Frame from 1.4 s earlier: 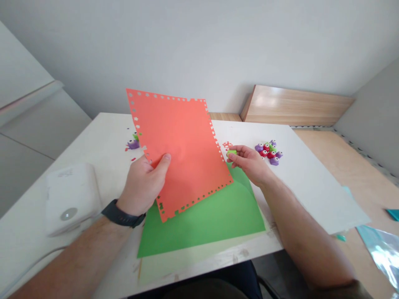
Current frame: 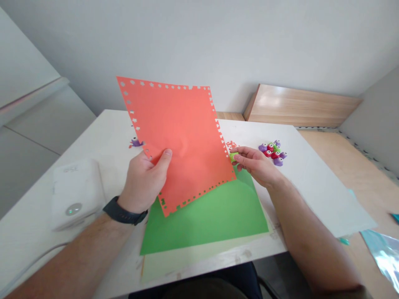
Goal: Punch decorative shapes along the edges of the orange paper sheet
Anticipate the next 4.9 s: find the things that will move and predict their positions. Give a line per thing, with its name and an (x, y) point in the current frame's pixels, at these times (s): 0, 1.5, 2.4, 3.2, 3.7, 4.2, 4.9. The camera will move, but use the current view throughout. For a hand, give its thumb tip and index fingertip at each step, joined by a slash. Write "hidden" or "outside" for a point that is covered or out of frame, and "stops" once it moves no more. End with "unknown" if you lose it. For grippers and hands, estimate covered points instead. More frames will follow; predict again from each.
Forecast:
right hand: (234, 157)/(231, 153) (233, 158)/(231, 155) (228, 163)/(225, 159) (227, 165)/(225, 160) stops

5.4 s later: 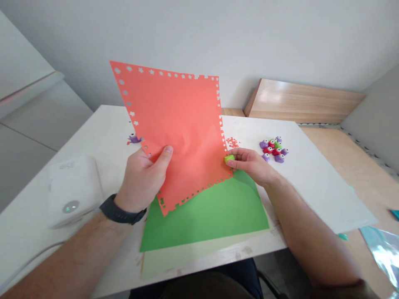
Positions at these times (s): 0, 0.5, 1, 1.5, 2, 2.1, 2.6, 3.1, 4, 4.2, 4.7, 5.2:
orange paper sheet with punched edges: (180, 137) (181, 137) (182, 138) (182, 137) (182, 137) (182, 137) (184, 138) (187, 145) (192, 164) stops
small green craft punch: (229, 159) (229, 159) (229, 160) (230, 158) (228, 158) (229, 157) (231, 158) (230, 161) (233, 168) stops
left hand: (173, 148)/(172, 137) (174, 149)/(173, 138) (175, 149)/(172, 137) (175, 148)/(173, 138) (177, 149)/(175, 139) (177, 148)/(175, 138) (178, 149)/(176, 141) (181, 151)/(180, 143) (185, 160)/(185, 156) stops
right hand: (226, 163)/(225, 158) (224, 163)/(226, 159) (224, 165)/(226, 160) (225, 164)/(226, 158) (224, 163)/(224, 157) (224, 163)/(224, 157) (228, 163)/(227, 158) (226, 166)/(226, 162) (227, 175)/(229, 173) stops

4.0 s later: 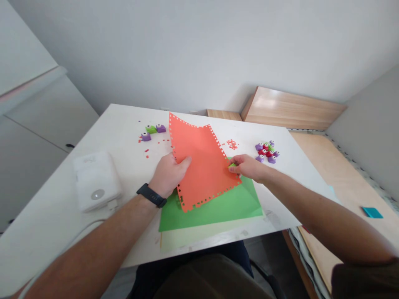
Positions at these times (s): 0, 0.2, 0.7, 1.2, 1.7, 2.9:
right hand: (228, 172)/(229, 170) (228, 172)/(228, 170) (226, 172)/(229, 170) (228, 172)/(228, 169) (228, 173)/(228, 171) (229, 171)/(235, 164)

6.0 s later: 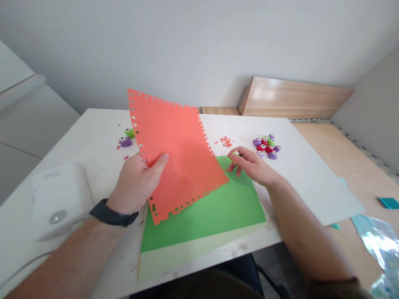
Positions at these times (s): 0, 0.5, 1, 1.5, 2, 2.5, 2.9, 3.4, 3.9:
orange paper sheet with punched edges: (180, 156) (178, 155) (180, 158) (183, 162) (184, 164) (179, 152) (174, 145) stops
small green craft punch: (234, 154) (232, 152) (232, 146) (235, 149) (235, 145) (232, 154) (230, 154) (227, 155) (272, 137)
right hand: (230, 156)/(228, 159) (233, 147)/(230, 154) (231, 144)/(228, 148) (232, 144)/(231, 149) (235, 141)/(234, 144) (229, 147)/(227, 150) (225, 156)/(225, 153) (227, 156)/(224, 153) (265, 133)/(268, 132)

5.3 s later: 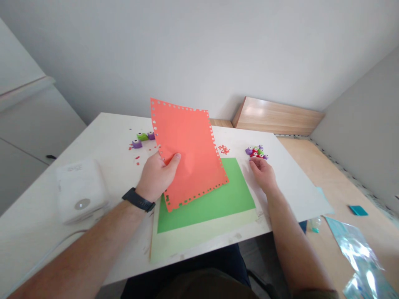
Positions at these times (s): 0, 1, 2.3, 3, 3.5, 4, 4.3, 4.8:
orange paper sheet with punched edges: (189, 154) (199, 181) (191, 158) (187, 151) (187, 150) (187, 148) (186, 146) (186, 143)
small purple craft punch: (152, 136) (151, 138) (235, 155) (229, 162) (228, 164) (227, 166) stops
left hand: (181, 155)/(181, 147) (188, 166)/(189, 167) (186, 156)/(183, 150) (181, 154)/(179, 145) stops
right hand: (250, 162)/(251, 160) (143, 138)/(145, 131) (233, 156)/(231, 152) (230, 159)/(226, 156) (229, 161)/(225, 158) (226, 166)/(223, 161) (225, 169)/(223, 165) (226, 172)/(224, 166)

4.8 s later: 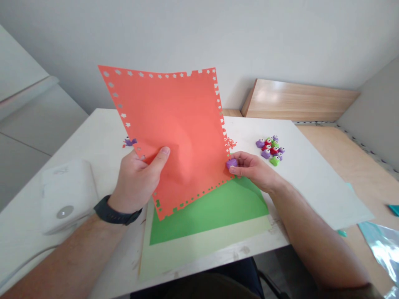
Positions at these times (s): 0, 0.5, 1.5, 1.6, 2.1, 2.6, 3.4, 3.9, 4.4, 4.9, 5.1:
orange paper sheet with punched edges: (178, 137) (178, 135) (178, 136) (178, 136) (179, 136) (178, 135) (180, 137) (186, 150) (193, 165) (195, 169) (194, 169)
small purple craft punch: (232, 164) (233, 164) (232, 165) (232, 165) (232, 164) (231, 164) (232, 162) (234, 167) (237, 171) stops
left hand: (171, 148)/(169, 138) (171, 148)/(168, 138) (171, 150)/(169, 139) (171, 149)/(169, 140) (171, 149)/(169, 139) (173, 150)/(171, 141) (176, 151)/(173, 142) (178, 154)/(177, 144) (186, 162)/(187, 155) stops
right hand: (230, 171)/(228, 163) (230, 170)/(229, 165) (228, 172)/(228, 165) (228, 172)/(228, 166) (227, 170)/(229, 165) (226, 170)/(227, 164) (227, 168)/(227, 163) (228, 172)/(230, 170) (230, 178)/(234, 178) (228, 178)/(235, 178) (226, 178)/(234, 178)

